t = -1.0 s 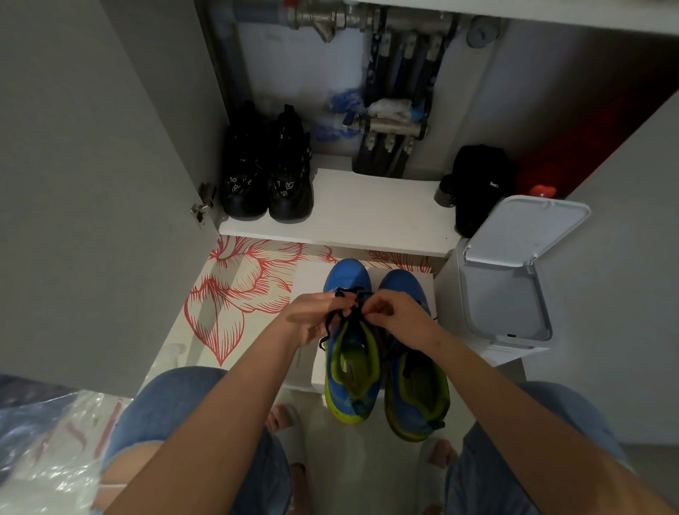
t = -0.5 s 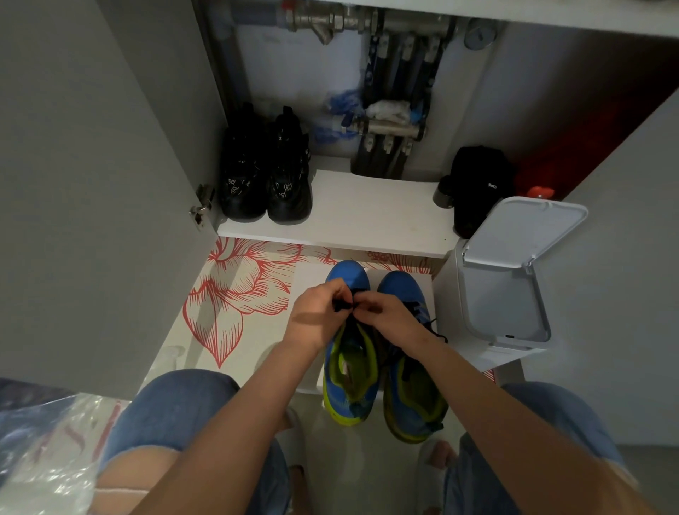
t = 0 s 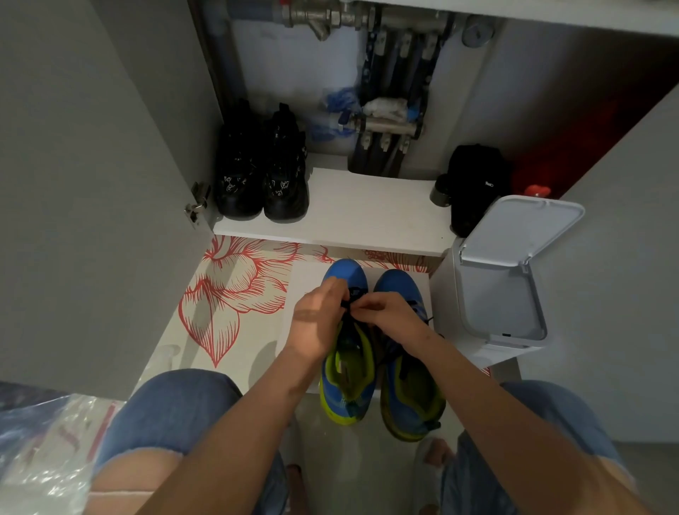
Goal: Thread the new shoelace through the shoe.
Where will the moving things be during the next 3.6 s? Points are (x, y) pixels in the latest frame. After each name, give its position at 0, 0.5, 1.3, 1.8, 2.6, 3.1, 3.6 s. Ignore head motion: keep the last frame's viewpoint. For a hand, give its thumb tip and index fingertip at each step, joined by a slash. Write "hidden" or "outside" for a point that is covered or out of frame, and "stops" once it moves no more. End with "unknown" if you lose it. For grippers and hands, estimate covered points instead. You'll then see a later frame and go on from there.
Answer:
blue and yellow sneaker: (347, 345) (347, 345) (347, 345) (347, 345) (347, 348) (356, 255) (358, 208)
blue and yellow sneaker: (407, 359) (407, 359) (407, 359) (407, 359) (400, 351) (404, 259) (394, 210)
black shoelace: (348, 307) (350, 304) (348, 316) (347, 315) (348, 312) (361, 224) (361, 183)
left hand: (340, 302)/(342, 296) (342, 304)/(337, 300) (308, 315)/(309, 320) (306, 318)/(316, 324) (337, 371)/(333, 337) (347, 268)/(338, 247) (348, 215)/(344, 201)
right hand: (352, 309)/(346, 307) (358, 308)/(352, 307) (389, 312)/(402, 322) (389, 316)/(404, 325) (418, 380)/(420, 378) (417, 276)/(411, 262) (403, 218)/(402, 210)

